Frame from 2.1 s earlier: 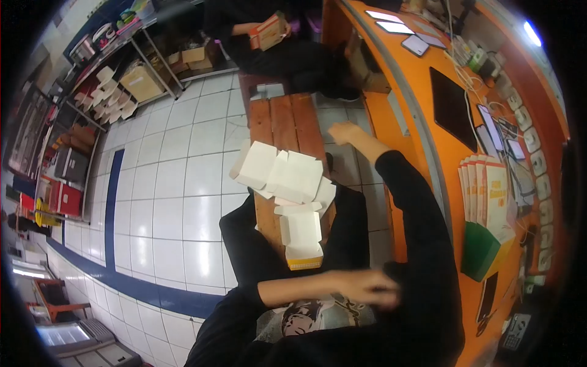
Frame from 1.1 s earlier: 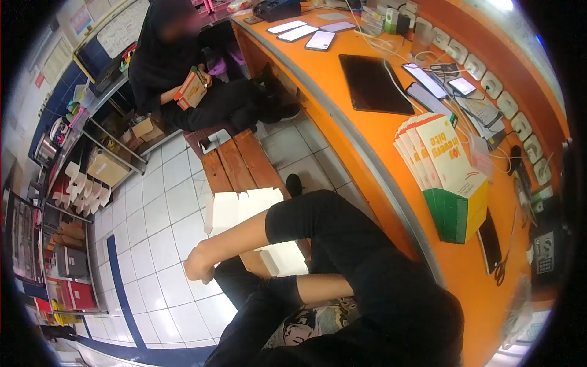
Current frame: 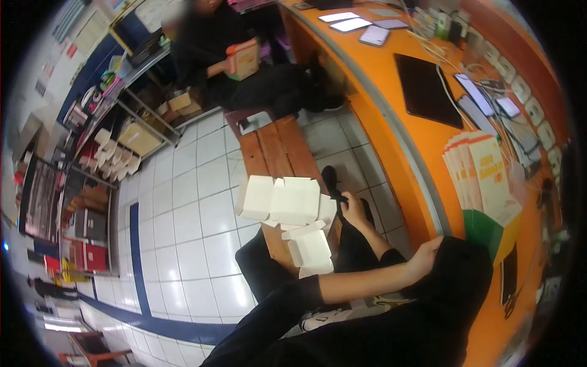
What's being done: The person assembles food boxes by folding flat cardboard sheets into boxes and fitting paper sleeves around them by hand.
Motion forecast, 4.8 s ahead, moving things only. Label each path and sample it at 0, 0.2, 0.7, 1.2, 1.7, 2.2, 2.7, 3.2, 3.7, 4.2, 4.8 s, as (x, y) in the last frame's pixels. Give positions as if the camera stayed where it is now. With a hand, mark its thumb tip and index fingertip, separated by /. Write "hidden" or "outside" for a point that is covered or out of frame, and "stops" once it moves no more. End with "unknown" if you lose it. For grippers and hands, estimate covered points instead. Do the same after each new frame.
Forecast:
yellow, green and white cardboard food box: (310, 250) (310, 250) (310, 250) (307, 256) (304, 250) (304, 254) (304, 251) (301, 249) (301, 252) (300, 254) (300, 258)
left hand: (436, 241)/(448, 243) (416, 235)/(424, 240) (375, 269)/(381, 272) (279, 245)/(275, 240) (286, 228)/(286, 223) (291, 232)/(286, 227) (289, 229)/(288, 225) (285, 230)/(272, 231) (284, 229)/(278, 228) (282, 225)/(280, 223) (278, 229)/(281, 227)
right hand: (343, 202)/(343, 194) (342, 213)/(342, 204) (337, 200)/(341, 199) (319, 239)/(322, 236) (307, 233)/(306, 227) (293, 226)/(295, 224) (292, 225)/(296, 222) (288, 225)/(291, 224) (288, 231)/(286, 226) (286, 231)/(284, 224) (290, 236)/(285, 230)

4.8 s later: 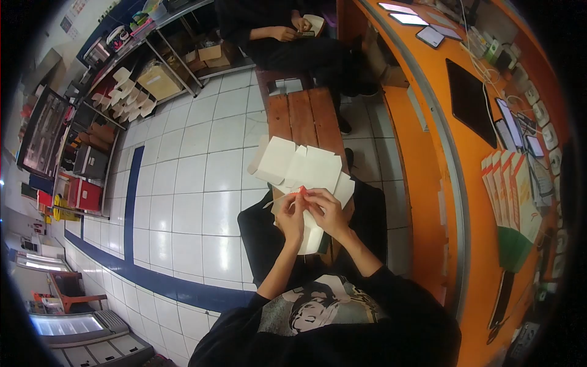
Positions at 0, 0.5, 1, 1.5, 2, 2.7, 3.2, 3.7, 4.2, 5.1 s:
yellow, green and white cardboard food box: (313, 231) (312, 230) (311, 230) (312, 226) (300, 178) (312, 196) (296, 204) (297, 205) (292, 208) (311, 200)
left hand: (299, 195)/(300, 194) (296, 194)/(300, 194) (296, 195)/(300, 195) (289, 193)/(299, 194) (321, 214)/(325, 206) (332, 225)/(329, 216) (323, 221)/(323, 216) (321, 223)/(323, 218) (320, 221)/(320, 217) (324, 229)/(315, 211)
right hand: (310, 205)/(307, 197) (309, 205)/(307, 197) (309, 205)/(306, 196) (310, 206)/(307, 197) (326, 196)/(340, 168) (338, 210)/(339, 206) (328, 218)/(330, 208) (327, 220)/(331, 213) (324, 221)/(324, 216) (336, 213)/(327, 214)

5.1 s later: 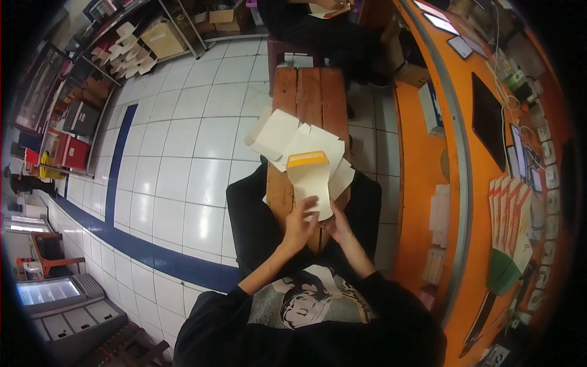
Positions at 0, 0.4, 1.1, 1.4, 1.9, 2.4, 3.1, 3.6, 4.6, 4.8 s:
yellow, green and white cardboard food box: (310, 183) (305, 185) (307, 187) (303, 182) (309, 183) (294, 182) (300, 194) (301, 196) (388, 245) (436, 275)
left hand: (320, 216)/(313, 196) (286, 206)/(276, 206) (300, 208)/(298, 205) (297, 198)/(295, 200) (299, 195)/(299, 201) (286, 188)/(289, 193) (291, 198)/(292, 202) (291, 198)/(291, 200) (342, 253)/(346, 257) (374, 300)/(403, 267)
right hand: (334, 201)/(323, 200) (328, 200)/(316, 198) (317, 206)/(312, 206) (316, 203)/(316, 204) (322, 192)/(320, 195) (311, 193)/(311, 197) (313, 202)/(315, 203) (311, 202)/(313, 204) (390, 217)/(389, 203) (422, 246)/(426, 226)

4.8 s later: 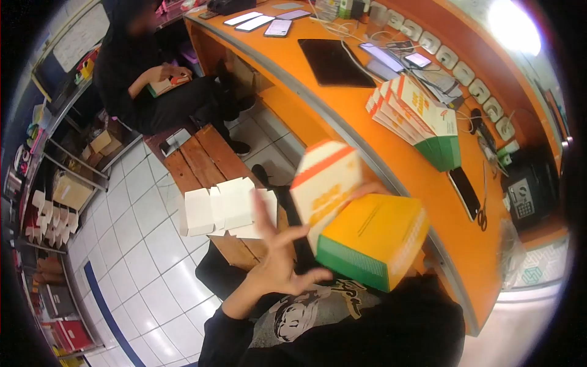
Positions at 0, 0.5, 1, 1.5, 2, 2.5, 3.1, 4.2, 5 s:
yellow, green and white cardboard food box: (353, 218) (461, 141) (432, 121) (402, 123) (394, 121) (389, 107) (405, 99) stops
yellow, green and white cardboard food box: (220, 207) (220, 207) (220, 207) (220, 207) (220, 207) (220, 207) (220, 207) (213, 195) (225, 242)
left hand: (324, 273)/(311, 238) (452, 193)/(468, 150) (430, 117)/(427, 83) (389, 129)/(364, 102) (391, 119)/(379, 97) (388, 142)/(393, 127) outside (253, 250)/(237, 237) (256, 249)/(258, 248)
right hand: (338, 204)/(331, 189) (510, 175)/(500, 147) (465, 133)/(456, 136) (415, 129)/(417, 108) (400, 140)/(407, 112) (395, 136)/(399, 106) (208, 173)/(199, 150) (238, 197)/(237, 187) (260, 245)/(250, 230)

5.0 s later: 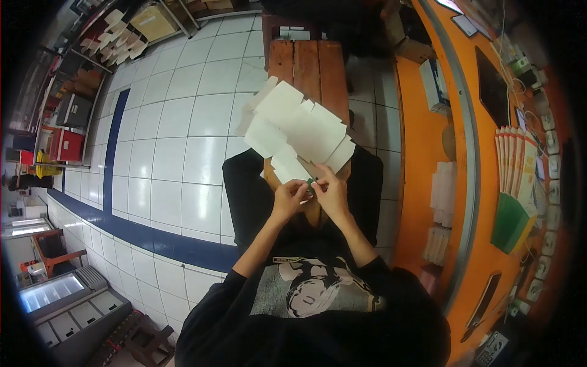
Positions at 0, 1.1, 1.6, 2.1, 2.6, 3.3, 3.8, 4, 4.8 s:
yellow, green and white cardboard food box: (279, 154) (282, 165) (277, 186) (286, 191) (284, 191) (300, 156) (297, 168) (300, 170) (307, 180)
left hand: (307, 186)/(308, 185) (305, 196)/(298, 177) (280, 177)/(279, 177) (299, 187)/(299, 182) (298, 186)/(295, 179) (278, 179)/(272, 169) (308, 185)/(306, 184) (319, 181)/(315, 181) (320, 182)/(321, 179)
right hand: (314, 185)/(317, 165) (300, 188)/(303, 169) (295, 199)/(297, 190) (309, 185)/(312, 184) (304, 192)/(308, 184) (328, 173)/(332, 164) (326, 175)/(329, 165) (330, 176)/(339, 154) (327, 181)/(330, 158)

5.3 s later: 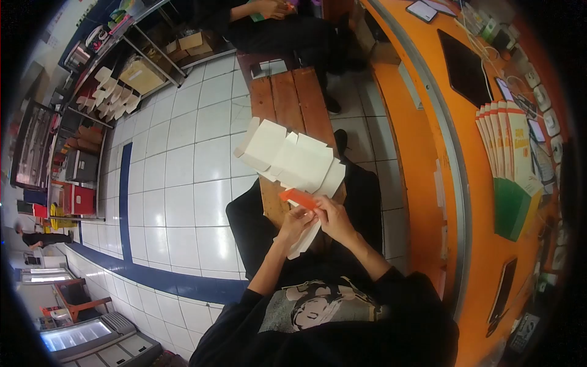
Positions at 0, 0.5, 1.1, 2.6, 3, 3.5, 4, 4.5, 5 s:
yellow, green and white cardboard food box: (302, 216) (308, 221) (313, 227) (286, 189) (305, 217) (303, 240) (296, 229) (290, 223) (290, 226)
left hand: (312, 212)/(314, 208) (321, 222)/(320, 209) (308, 204)/(307, 202) (293, 216)/(281, 211) (321, 265)/(325, 256) (288, 202)/(288, 199) (297, 209)/(295, 198) (301, 211)/(288, 206) (303, 213)/(294, 206)
right hand: (317, 209)/(317, 199) (317, 208)/(313, 196) (319, 205)/(321, 201) (323, 202)/(321, 182) (332, 195)/(322, 193) (302, 226)/(304, 210) (318, 204)/(317, 198) (312, 205)/(312, 203) (311, 207)/(309, 206)

